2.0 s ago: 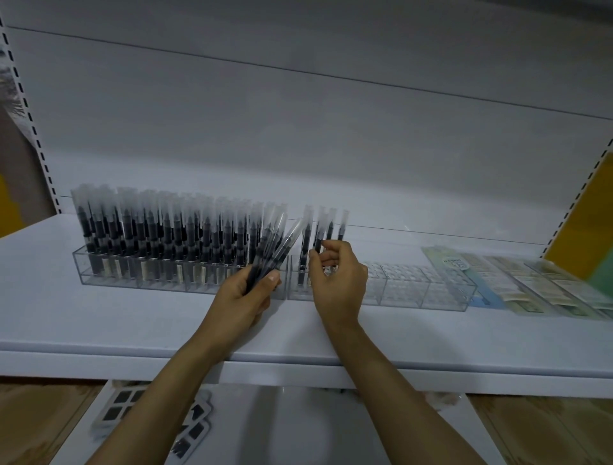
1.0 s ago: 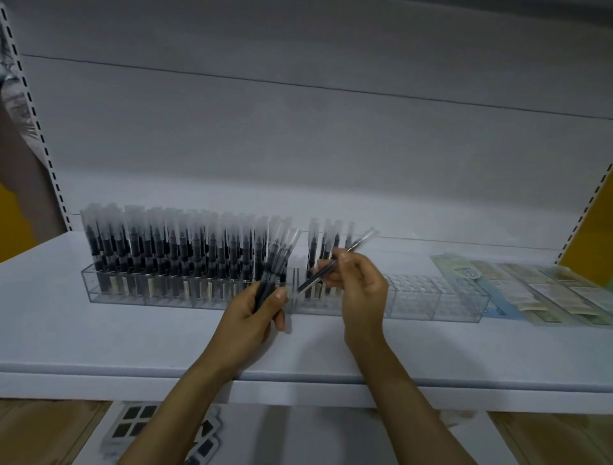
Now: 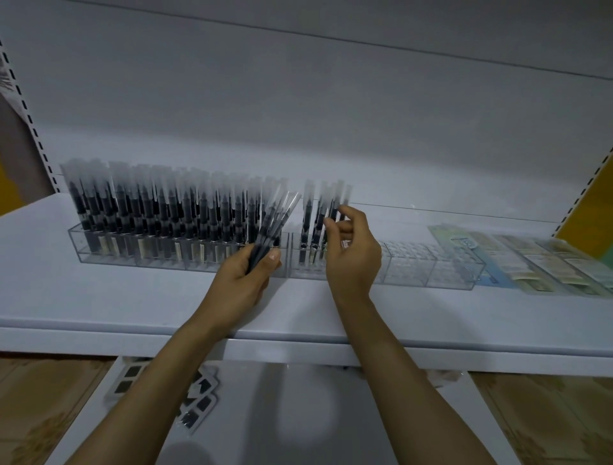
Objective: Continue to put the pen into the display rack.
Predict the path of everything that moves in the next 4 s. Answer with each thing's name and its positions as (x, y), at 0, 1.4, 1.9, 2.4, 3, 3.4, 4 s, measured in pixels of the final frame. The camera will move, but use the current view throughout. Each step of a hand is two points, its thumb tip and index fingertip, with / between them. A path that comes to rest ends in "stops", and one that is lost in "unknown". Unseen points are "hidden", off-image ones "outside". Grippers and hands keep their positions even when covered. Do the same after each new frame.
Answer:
black pen with clear cap: hidden (295, 244) (305, 238) (364, 209) (344, 222) stops
left hand: (276, 248)/(277, 263) (296, 264)/(302, 259) (287, 262)/(280, 277) (278, 250)/(276, 273) stops
right hand: (332, 218)/(339, 207) (298, 248)/(291, 250) (298, 250)/(298, 250) (361, 215)/(369, 205) (341, 231)/(348, 215) (343, 227)/(349, 214) (338, 233)/(347, 223)

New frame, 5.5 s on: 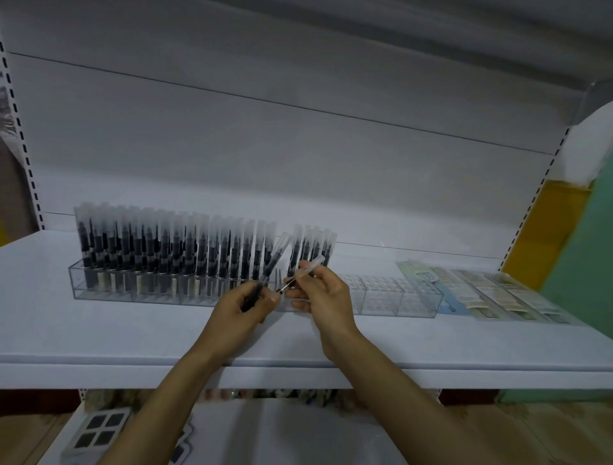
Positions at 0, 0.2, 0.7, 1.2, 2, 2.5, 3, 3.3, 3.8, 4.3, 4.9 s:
black pen with clear cap: (300, 275) (300, 274) (318, 234) (304, 237) (297, 248) (295, 260) (297, 257) hidden hidden hidden hidden
black pen with clear cap: (267, 272) (265, 272) (268, 265) (268, 266) (270, 265) (271, 265) (272, 266) (282, 271) (296, 267) (321, 237) (308, 249)
left hand: (276, 293)/(273, 307) (277, 294)/(272, 305) (254, 276)/(271, 297) (255, 277)/(271, 298) (256, 277)/(272, 298) (257, 277)/(271, 298) (258, 278)/(272, 299) (270, 288)/(275, 301) (284, 299)/(275, 268) (297, 324)/(300, 275) (293, 321)/(289, 277)
right hand: (296, 273)/(295, 264) (297, 269)/(297, 258) (320, 218)/(331, 202) (302, 223)/(311, 205) (297, 235)/(301, 217) (292, 252)/(297, 224) (296, 248)/(299, 218) (306, 233)/(298, 236) (311, 249)/(317, 235) (327, 212)/(334, 190) (308, 231)/(313, 208)

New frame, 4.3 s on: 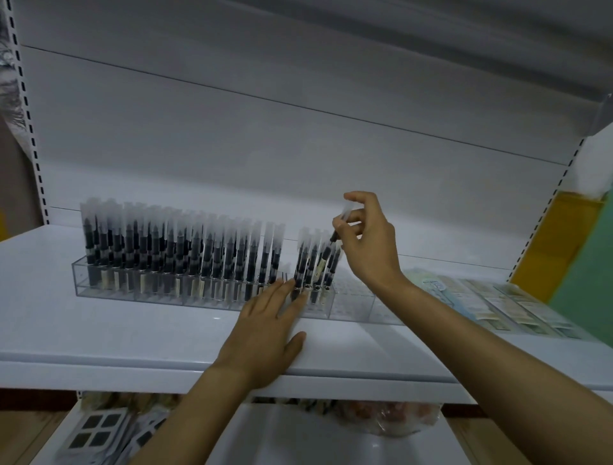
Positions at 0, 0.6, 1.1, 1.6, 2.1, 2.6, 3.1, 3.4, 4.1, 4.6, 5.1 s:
black pen with clear cap: (331, 242) (317, 253) (310, 268) (313, 272) hidden hidden hidden hidden hidden hidden hidden
left hand: (305, 330)/(307, 279) (299, 327)/(297, 281) (298, 331)/(290, 290) (301, 325)/(296, 277) (272, 405)/(271, 353) outside outside outside outside outside outside
right hand: (339, 216)/(346, 194) (318, 235)/(324, 211) (307, 261)/(312, 230) (308, 266)/(317, 231) (311, 376)/(320, 343) outside outside outside outside outside outside

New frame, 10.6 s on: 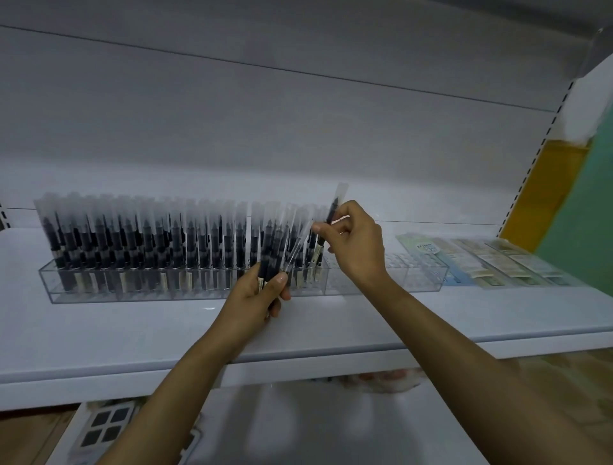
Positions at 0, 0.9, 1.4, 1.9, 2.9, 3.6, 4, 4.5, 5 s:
bunch of black pens: (275, 249) (266, 248) (267, 249) (267, 249) (291, 261) (281, 257) (279, 254) (275, 254) (312, 242)
black pen with clear cap: (329, 222) (319, 243) (316, 245) (315, 246) hidden hidden hidden hidden hidden
black pen with clear cap: hidden hidden hidden hidden (321, 271) (335, 233) (324, 246) (324, 250) hidden
left hand: (283, 270)/(286, 285) (278, 268)/(282, 282) (279, 268)/(283, 278) (279, 270)/(282, 278) (299, 286)/(306, 279) (289, 277)/(290, 285) (287, 275)/(288, 282) (285, 275)/(286, 284) (318, 257)/(325, 265)
right hand: (313, 220)/(333, 222) (314, 249)/(319, 243) (308, 253)/(317, 243) (316, 249)/(321, 250) (316, 274)/(319, 265) (336, 235)/(338, 230) (320, 255)/(326, 248) (319, 256)/(327, 248) (349, 249)/(331, 259)

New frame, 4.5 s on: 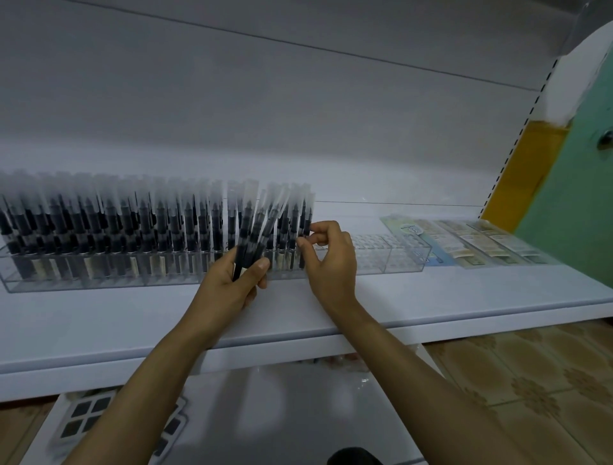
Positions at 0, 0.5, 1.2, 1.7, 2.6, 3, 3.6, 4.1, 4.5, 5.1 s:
bunch of black pens: (253, 235) (292, 223) (297, 233) (297, 232) (294, 231) (289, 229) (296, 226) (306, 241) (305, 236) (297, 231)
black pen with clear cap: hidden hidden (314, 231) (314, 233) (312, 214) (319, 209) (314, 223) hidden hidden hidden
black pen with clear cap: hidden hidden hidden hidden hidden hidden hidden (335, 238) (335, 230) (331, 202)
left hand: (265, 257)/(265, 266) (299, 237)/(306, 246) (306, 248)/(312, 262) (305, 249)/(313, 263) (299, 247)/(311, 253) (293, 247)/(306, 252) (294, 237)/(308, 255) (312, 259)/(319, 271) (315, 255)/(314, 277) (303, 246)/(316, 254)
right hand: (300, 238)/(309, 229) (331, 229)/(313, 239) (308, 243)/(302, 257) (308, 243)/(303, 258) (314, 219)/(312, 211) (313, 218)/(319, 217) (312, 230)/(314, 221) (325, 251)/(322, 250) (324, 243)/(320, 243) (328, 209)/(328, 205)

